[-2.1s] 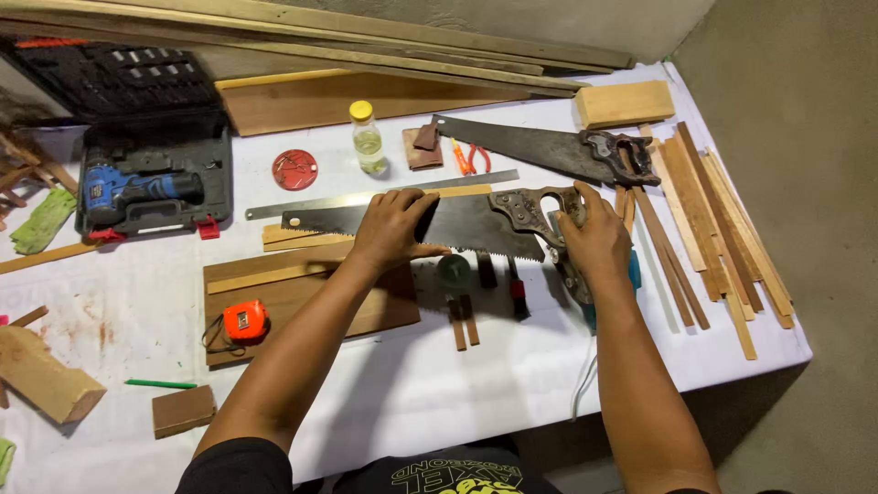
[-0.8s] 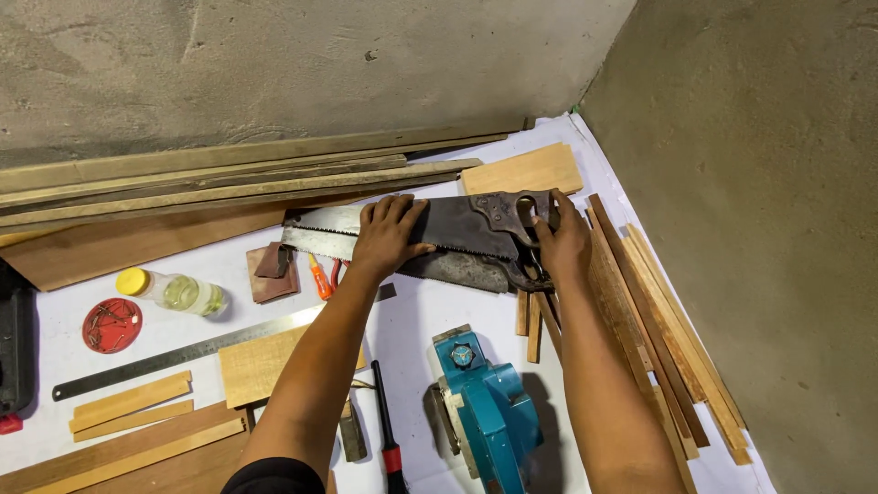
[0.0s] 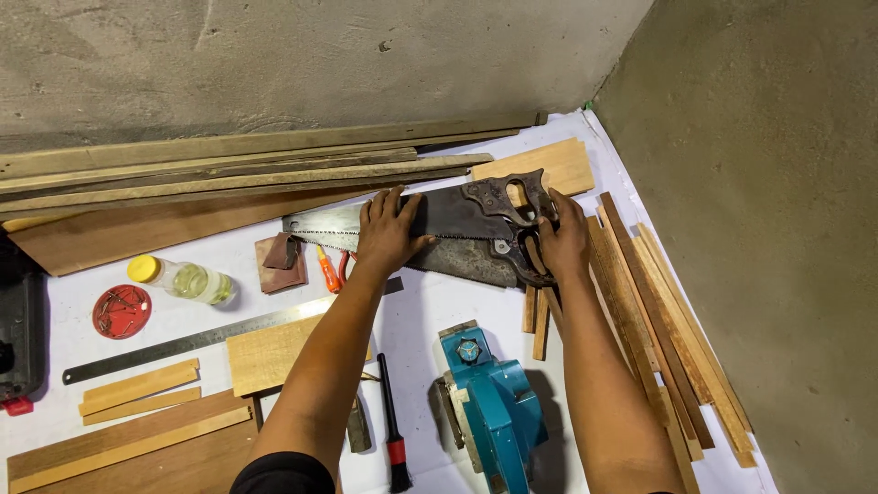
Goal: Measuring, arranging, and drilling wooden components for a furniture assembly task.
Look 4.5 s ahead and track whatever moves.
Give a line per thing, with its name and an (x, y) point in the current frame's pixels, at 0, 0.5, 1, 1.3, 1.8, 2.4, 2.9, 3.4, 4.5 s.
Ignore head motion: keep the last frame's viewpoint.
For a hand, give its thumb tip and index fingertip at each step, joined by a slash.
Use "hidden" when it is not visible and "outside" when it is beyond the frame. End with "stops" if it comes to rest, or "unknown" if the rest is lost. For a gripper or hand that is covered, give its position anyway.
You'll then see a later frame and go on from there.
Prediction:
hand saw with ornate dark handle: (436, 214) (445, 166) stops
left hand: (433, 240)/(416, 194) (424, 262)/(408, 227) (290, 398)/(269, 359) outside/(109, 474) outside outside outside outside outside
right hand: (542, 220)/(552, 190) (477, 256)/(490, 225) (297, 392)/(302, 358) outside/(123, 469) outside outside outside outside outside

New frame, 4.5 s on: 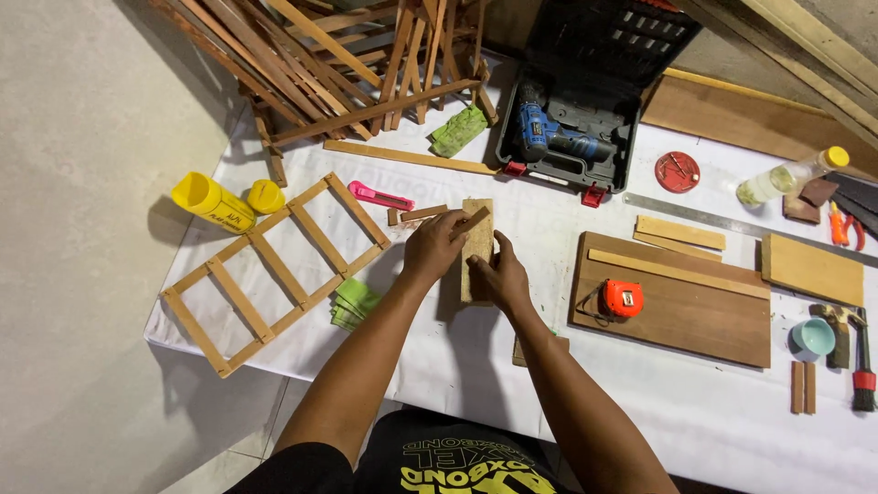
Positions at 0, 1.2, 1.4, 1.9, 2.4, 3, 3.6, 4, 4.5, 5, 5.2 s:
thick pale wooden block: (476, 250) (488, 252) stops
brown sanding block: (524, 351) (524, 351) (524, 351) (524, 351) (524, 351) (524, 351) (535, 340) (515, 299) (527, 243) (525, 249) (513, 242)
short brown wooden strip: (469, 222) (482, 234) (486, 232) (496, 229) (493, 227) (498, 235) (498, 235) (498, 235) (498, 235) hidden hidden
left hand: (467, 235)/(465, 215) (439, 219)/(443, 203) (433, 214)/(443, 201) (498, 241)/(471, 197) (481, 232)/(471, 214) (542, 299)/(540, 286) (540, 361)/(538, 337) (519, 282)/(517, 274) (525, 236)/(519, 215) (520, 244)/(523, 224) (514, 234)/(503, 200)
right hand: (471, 260)/(498, 232) (494, 224)/(498, 212) (463, 220)/(464, 205) (527, 231)/(549, 215) (505, 242)/(515, 226) (544, 286)/(548, 272) (556, 352)/(555, 333) (546, 321)/(557, 277) (545, 239)/(541, 235) (548, 236)/(534, 222) (548, 236)/(541, 222)

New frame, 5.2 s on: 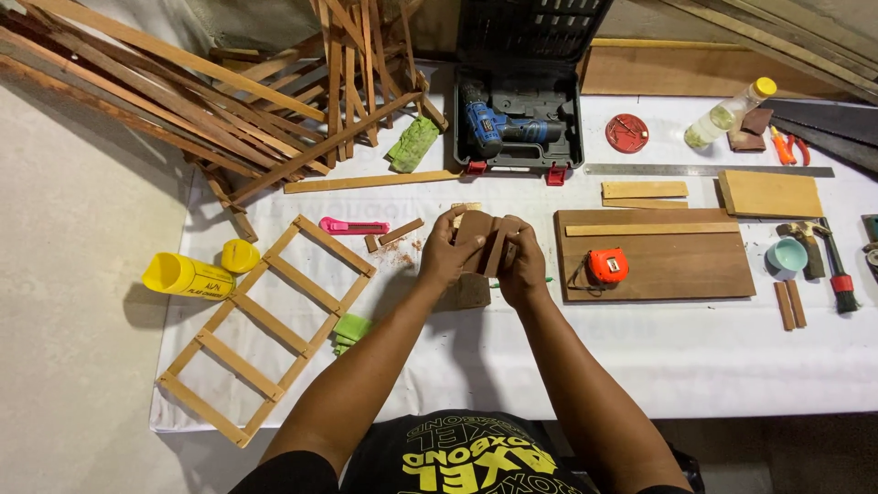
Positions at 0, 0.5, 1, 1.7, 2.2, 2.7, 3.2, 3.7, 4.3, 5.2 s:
brown sanding block: (486, 243) (493, 235) (470, 228) (469, 242) (464, 254) (469, 243) (478, 228) (476, 222) (467, 247) (467, 256)
left hand: (483, 238)/(465, 209) (481, 240)/(486, 230) (456, 239)/(446, 230) (452, 253)/(452, 252) (450, 257)/(451, 255) (453, 256)/(453, 255) (453, 254)/(453, 254) (453, 250)/(453, 250) (459, 260)/(450, 248) (460, 263)/(451, 257)
right hand: (514, 232)/(504, 220) (502, 228)/(496, 224) (487, 255)/(482, 228) (487, 266)/(473, 240) (482, 272)/(464, 249) (489, 261)/(474, 240) (495, 247)/(482, 223) (491, 240)/(479, 218) (472, 266)/(468, 243) (469, 274)/(467, 252)

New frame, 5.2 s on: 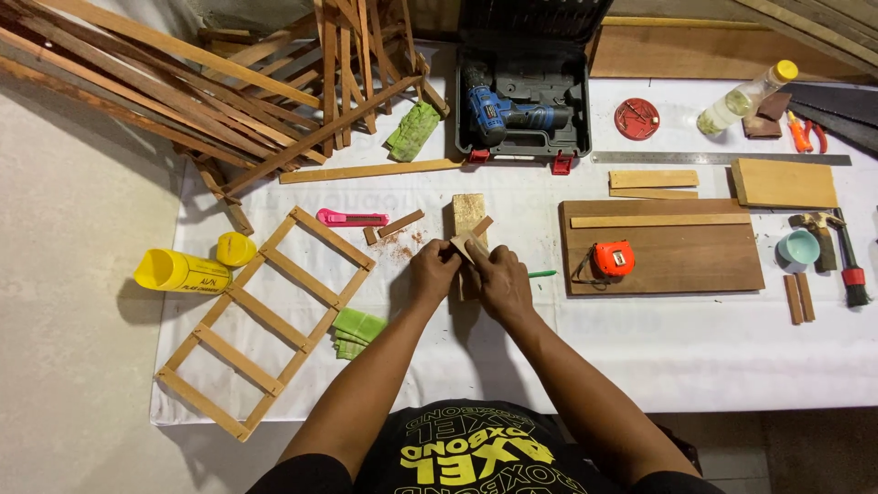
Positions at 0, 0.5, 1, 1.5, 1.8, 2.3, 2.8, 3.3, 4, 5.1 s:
brown sanding block: (466, 247) (463, 244) (465, 240) (470, 231) (478, 228) (473, 258) stops
short brown wooden strip: (475, 232) (473, 229) (475, 228) (477, 229) (458, 233) (483, 218) (586, 248) (701, 254) (714, 264) (715, 254)
left hand: (459, 254)/(451, 248) (457, 251)/(449, 247) (460, 250)/(449, 245) (463, 250)/(451, 247) (453, 243)/(446, 240) (467, 236)/(464, 223) (564, 251)/(562, 241) (684, 259)/(675, 252) (699, 259)/(687, 260) (542, 229)/(532, 223)
right hand: (469, 266)/(467, 243) (469, 265)/(466, 243) (476, 261)/(469, 239) (475, 254)/(473, 232) (482, 255)/(486, 226) (507, 248)/(529, 211) (609, 254)/(612, 239) (722, 263)/(721, 251) (736, 264)/(739, 261) (543, 235)/(545, 227)

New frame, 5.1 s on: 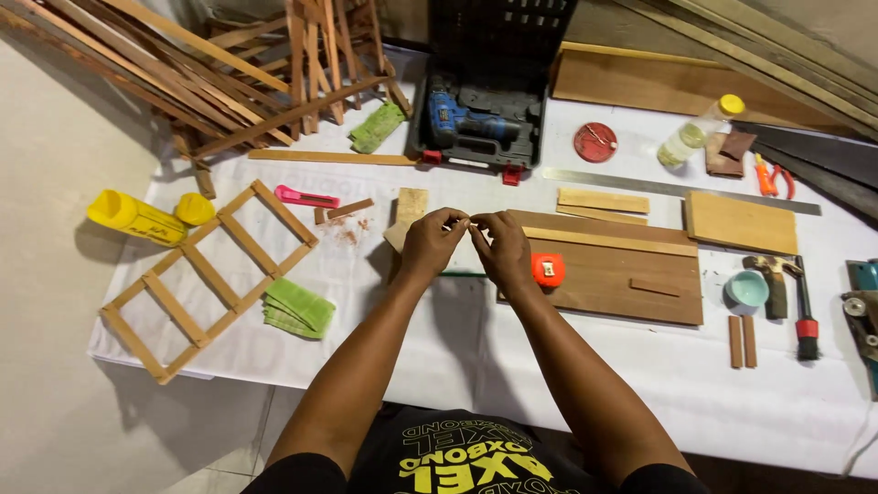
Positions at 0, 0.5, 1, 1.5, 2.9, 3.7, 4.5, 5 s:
brown sanding block: (397, 237) (397, 237) (397, 237) (397, 237) (409, 201) (421, 197) (429, 193) (400, 210)
short brown wooden strip: (350, 209) (350, 209) (373, 201) (398, 192) (420, 204) stops
left hand: (468, 222)/(463, 217) (360, 204)/(359, 195) (358, 200)/(362, 196) (393, 199)/(394, 187) (404, 203)/(403, 199) (409, 208)/(408, 208) stops
right hand: (469, 228)/(474, 221) (374, 210)/(374, 196) (371, 206)/(374, 196) (414, 197)/(418, 190) (413, 228)/(422, 198) (423, 223)/(431, 193) (435, 217)/(438, 186) (409, 231)/(405, 203)

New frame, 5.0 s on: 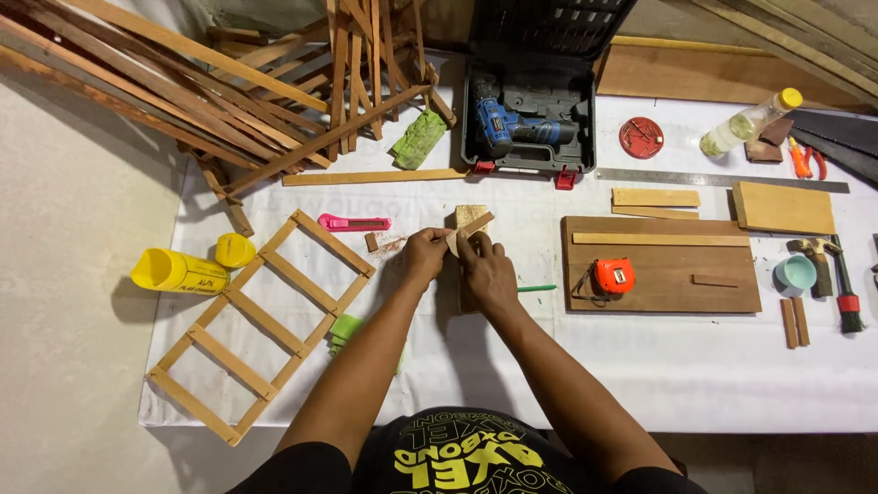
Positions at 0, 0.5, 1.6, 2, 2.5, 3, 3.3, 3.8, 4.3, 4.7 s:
brown sanding block: (458, 243) (471, 229) (480, 223) (477, 225) (478, 237) (493, 269) stops
short brown wooden strip: (473, 226) (473, 227) (466, 234) (466, 235) (470, 224) (499, 229) (546, 239) (681, 262) (724, 284) (730, 286)
left hand: (452, 236)/(450, 234) (455, 237)/(452, 232) (453, 237)/(451, 238) (455, 237)/(452, 240) (451, 235)/(448, 238) (474, 240)/(470, 233) (524, 249)/(520, 231) (668, 269)/(664, 259) (718, 281)/(718, 275) (727, 309)/(726, 274)
right hand: (467, 263)/(460, 233) (474, 253)/(475, 222) (485, 246)/(483, 217) (494, 247)/(479, 219) (478, 260)/(482, 229) (518, 229)/(527, 210) (574, 239)/(575, 225) (700, 264)/(697, 254) (738, 282)/(735, 274) (746, 292)/(743, 276)

